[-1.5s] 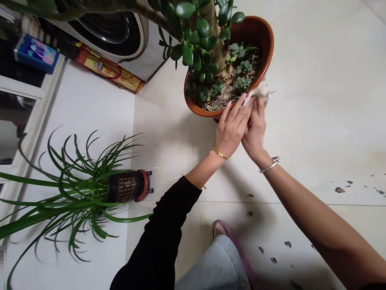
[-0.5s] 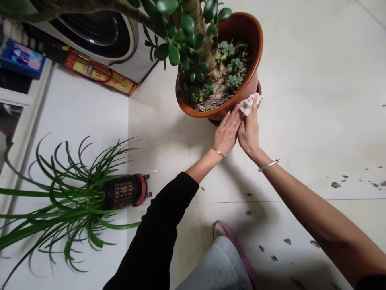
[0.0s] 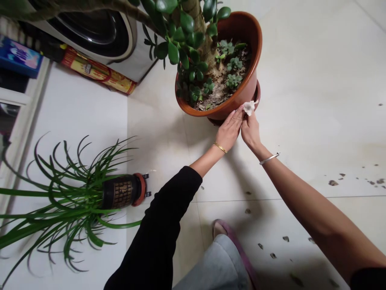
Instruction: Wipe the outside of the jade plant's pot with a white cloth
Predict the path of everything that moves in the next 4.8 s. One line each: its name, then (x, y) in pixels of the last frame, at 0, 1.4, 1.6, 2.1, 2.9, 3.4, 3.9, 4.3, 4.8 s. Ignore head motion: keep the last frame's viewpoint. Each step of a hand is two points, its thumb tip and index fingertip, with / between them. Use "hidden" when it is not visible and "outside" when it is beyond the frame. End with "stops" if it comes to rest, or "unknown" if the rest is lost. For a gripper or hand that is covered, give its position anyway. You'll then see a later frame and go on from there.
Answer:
white cloth: (249, 108) (227, 119) (229, 126) (214, 111) (215, 115) (227, 107) (237, 96) (240, 97) (237, 90)
brown pot with jade plant: (219, 68) (219, 68) (219, 68) (219, 68) (218, 73) (219, 67) (223, 62) (222, 64) (224, 59)
left hand: (237, 126)/(245, 111) (216, 137)/(219, 126) (219, 142)/(224, 128) (204, 117)/(210, 113) (200, 115)/(206, 112) (219, 108)/(224, 102) (228, 102)/(231, 97) (226, 102)/(229, 97) (226, 110)/(231, 100)
right hand: (241, 116)/(242, 101) (222, 140)/(221, 118) (230, 145)/(225, 122) (213, 119)/(206, 110) (221, 112)/(213, 108) (228, 106)/(220, 100) (245, 86)/(236, 82) (248, 88)/(238, 77) (236, 119)/(226, 98)

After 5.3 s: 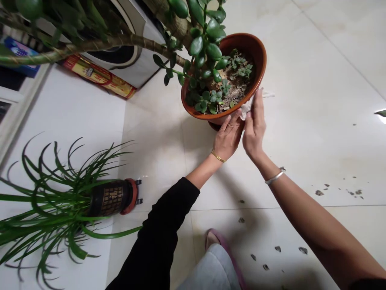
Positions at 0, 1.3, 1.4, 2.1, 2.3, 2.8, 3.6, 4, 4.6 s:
white cloth: (247, 109) (249, 115) (247, 118) (242, 122) (237, 114) (250, 103) (233, 122) (228, 118) (224, 107)
left hand: (237, 131)/(245, 115) (240, 133)/(247, 122) (239, 136)/(245, 126) (235, 138)/(241, 127) (236, 135)/(236, 121) (245, 129)/(247, 112) (228, 138)/(230, 127) (227, 137)/(227, 124) (213, 121)/(213, 114)
right hand: (248, 117)/(258, 91) (248, 115)/(250, 111) (246, 120)/(248, 117) (244, 124)/(245, 120) (240, 119)/(240, 114) (251, 105)/(251, 100) (233, 127)/(233, 125) (230, 121)/(230, 120) (219, 117)/(211, 111)

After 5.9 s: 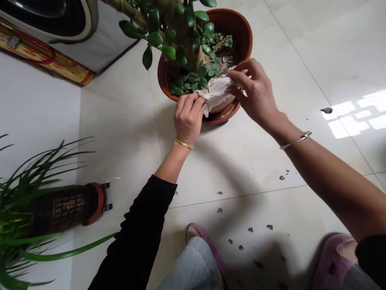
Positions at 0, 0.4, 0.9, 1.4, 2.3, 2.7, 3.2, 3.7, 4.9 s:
white cloth: (216, 92) (210, 96) (207, 97) (219, 105) (227, 107) (220, 112) (216, 114) (227, 95) (190, 67)
left hand: (205, 105)/(206, 97) (201, 104)/(202, 101) (195, 106)/(197, 106) (214, 125)/(218, 116) (217, 128)/(224, 118) (209, 131)/(218, 122) (208, 133)/(214, 123) (182, 96)/(179, 74) (192, 80)/(198, 73)
right hand: (225, 89)/(222, 80) (218, 96)/(210, 92) (218, 100)/(210, 92) (225, 122)/(222, 108) (226, 113)/(225, 106) (222, 117)/(219, 112) (219, 120)/(216, 115) (226, 99)/(228, 94) (184, 72)/(186, 68)

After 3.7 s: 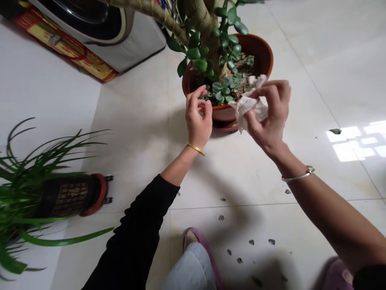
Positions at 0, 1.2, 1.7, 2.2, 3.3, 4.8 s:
white cloth: (249, 105) (218, 78) (221, 80) (244, 84) (220, 94) (227, 88)
left hand: (207, 101)/(206, 82) (215, 88)/(221, 83) (215, 87)/(220, 82) (211, 89)/(212, 81) (217, 94)/(220, 93) (215, 86)/(214, 88)
right hand: (248, 108)/(251, 104) (213, 81)/(213, 78) (221, 85)/(213, 79) (241, 88)/(235, 86) (219, 99)/(216, 100) (224, 91)/(225, 91)

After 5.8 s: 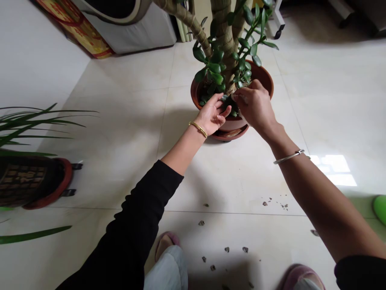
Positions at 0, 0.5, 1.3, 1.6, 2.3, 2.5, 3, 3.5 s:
white cloth: (234, 96) (259, 112) (252, 124) (243, 129) (235, 121) (227, 123) (267, 110) (249, 124)
brown pot with jade plant: (232, 92) (232, 92) (232, 92) (232, 92) (235, 93) (235, 92) (244, 89) (247, 91)
left hand: (224, 91)/(226, 94) (222, 98)/(225, 98) (217, 112)/(221, 108) (214, 115)/(220, 115) (220, 117)/(220, 118) (222, 116)/(221, 117) (250, 113)/(246, 113) (245, 113)/(244, 109)
right hand: (231, 95)/(232, 98) (256, 108)/(253, 105) (250, 119)/(248, 118) (240, 130)/(238, 127) (234, 123)/(232, 112) (220, 127)/(220, 114) (255, 115)/(268, 99) (243, 129)/(250, 119)

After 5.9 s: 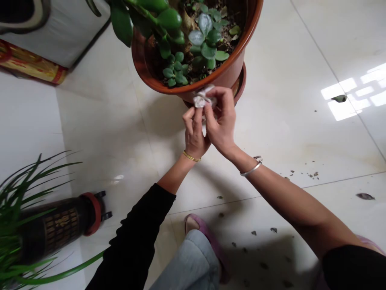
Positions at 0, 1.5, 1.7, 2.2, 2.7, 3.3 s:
white cloth: (203, 99) (216, 86) (218, 96) (229, 88) (211, 109) (237, 121)
left hand: (217, 123)/(207, 105) (219, 114)/(219, 97) (218, 120)/(222, 104) (225, 116)/(232, 99) (214, 128)/(215, 112) (227, 123)/(226, 125)
right hand: (202, 101)/(205, 93) (219, 93)/(216, 81) (222, 99)/(220, 91) (234, 96)/(232, 87) (216, 112)/(213, 109) (250, 112)/(249, 112)

